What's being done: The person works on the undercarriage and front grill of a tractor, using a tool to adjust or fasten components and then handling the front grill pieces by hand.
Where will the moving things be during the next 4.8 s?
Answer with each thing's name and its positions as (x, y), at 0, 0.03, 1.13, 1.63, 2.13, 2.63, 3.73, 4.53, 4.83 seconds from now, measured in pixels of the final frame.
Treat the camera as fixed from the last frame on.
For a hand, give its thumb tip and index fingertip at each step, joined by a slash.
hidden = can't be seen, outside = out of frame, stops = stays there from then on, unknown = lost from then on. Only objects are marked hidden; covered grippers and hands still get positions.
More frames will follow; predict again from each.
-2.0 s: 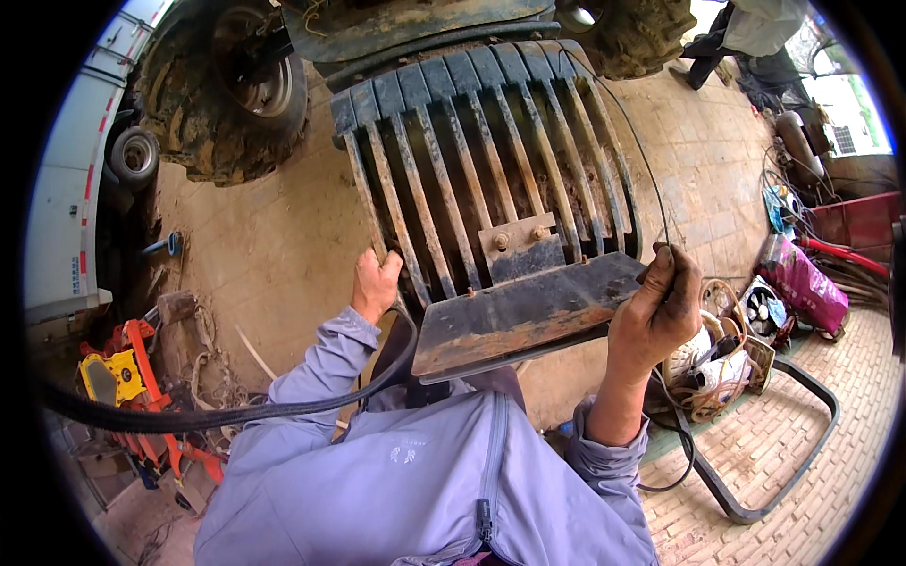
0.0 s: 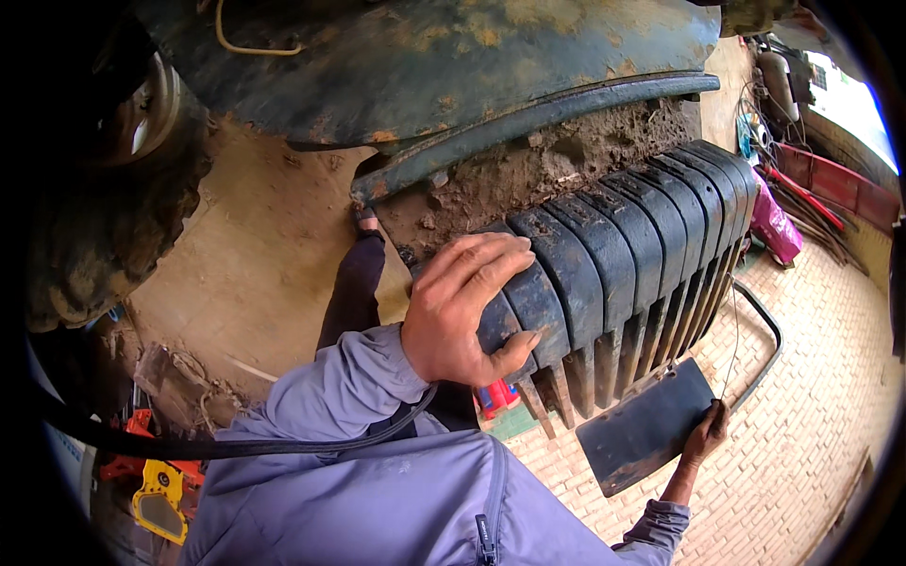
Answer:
thin bent metal wire: (736, 337) (737, 337) (735, 335) (735, 339) (729, 347) (730, 331) (736, 312) (741, 329) (741, 328)
left hand: (522, 328)/(524, 259) (522, 329)/(523, 258) (487, 304)/(483, 268) (465, 269)/(478, 258) (459, 257)/(472, 249) (473, 289)/(470, 253) (487, 261)/(461, 214) (549, 243)/(529, 187) (567, 252)/(572, 202)
right hand: (716, 406)/(714, 403) (715, 406)/(714, 403) (716, 405)/(715, 402) (717, 399)/(713, 397) (715, 395)/(713, 391) (713, 393)/(713, 388) (718, 389)/(721, 381) stops

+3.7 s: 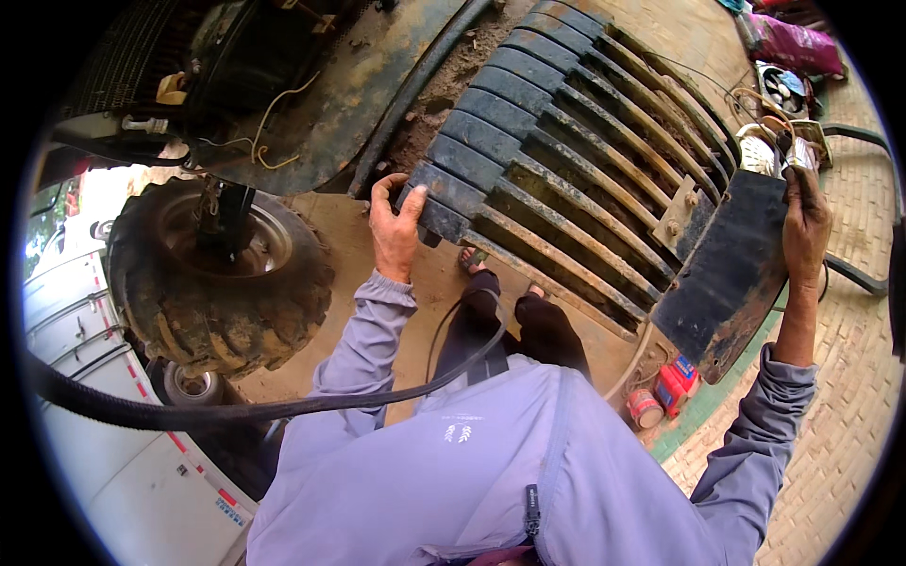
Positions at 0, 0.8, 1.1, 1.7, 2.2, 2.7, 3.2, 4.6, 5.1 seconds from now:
thin bent metal wire: (715, 83) (720, 85) (722, 85) (718, 85) (722, 85) (721, 83) (720, 80) (738, 86) hidden
left hand: (418, 187)/(403, 177) (447, 154)/(424, 140) (455, 149)/(440, 126) (487, 130)/(466, 92) (517, 102)/(497, 64) (532, 76)/(517, 43) (546, 56)/(528, 28) (604, 92)/(577, 49) (762, 323)/(767, 260)
right hand: (790, 177)/(789, 168) (789, 172)/(787, 162) (788, 172)/(785, 166) (788, 174)/(787, 165) (789, 173)/(788, 166) (788, 177)/(787, 169) (789, 178)/(789, 172) (789, 171)/(786, 170) (830, 326)/(815, 328)

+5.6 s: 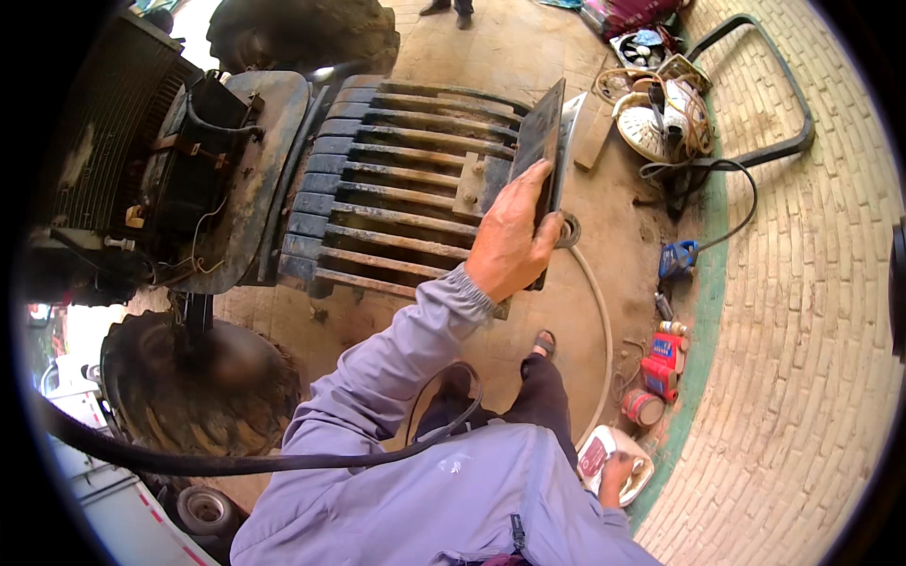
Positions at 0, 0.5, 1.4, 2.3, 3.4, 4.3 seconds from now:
left hand: (553, 216)/(543, 164) (539, 219)/(520, 169) (526, 245)/(503, 197) (497, 163)/(459, 204) (506, 149)/(475, 188) (481, 119)/(466, 169)
right hand: (617, 451)/(615, 455) (673, 369)/(671, 375) (694, 278)/(694, 285) (653, 114)/(656, 120) (668, 145)/(667, 147) (647, 128)/(646, 132)

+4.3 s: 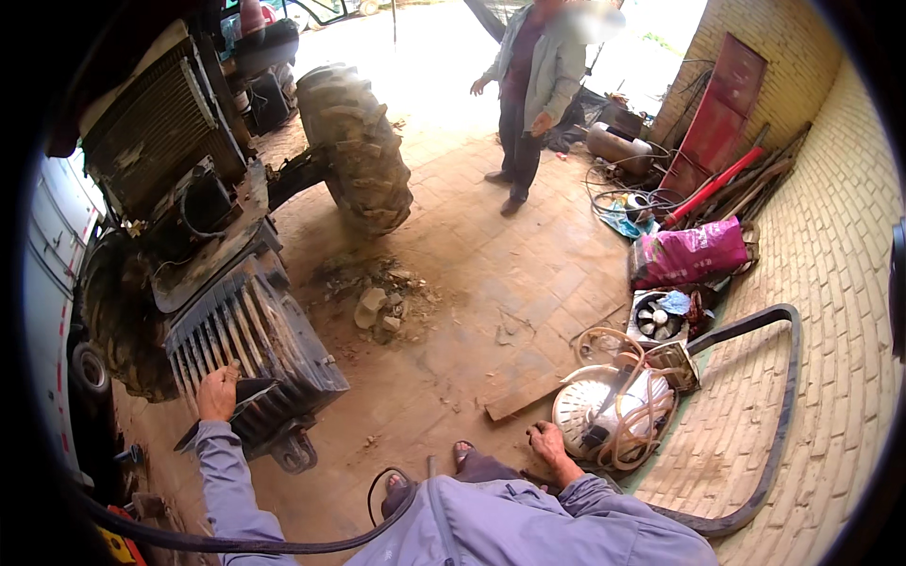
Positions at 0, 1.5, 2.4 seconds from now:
left hand: (232, 361)/(226, 380) (216, 370)/(212, 387) (198, 428)/(203, 438)
right hand: (529, 428)/(530, 431) (575, 419)/(570, 422) (544, 295)/(540, 299)

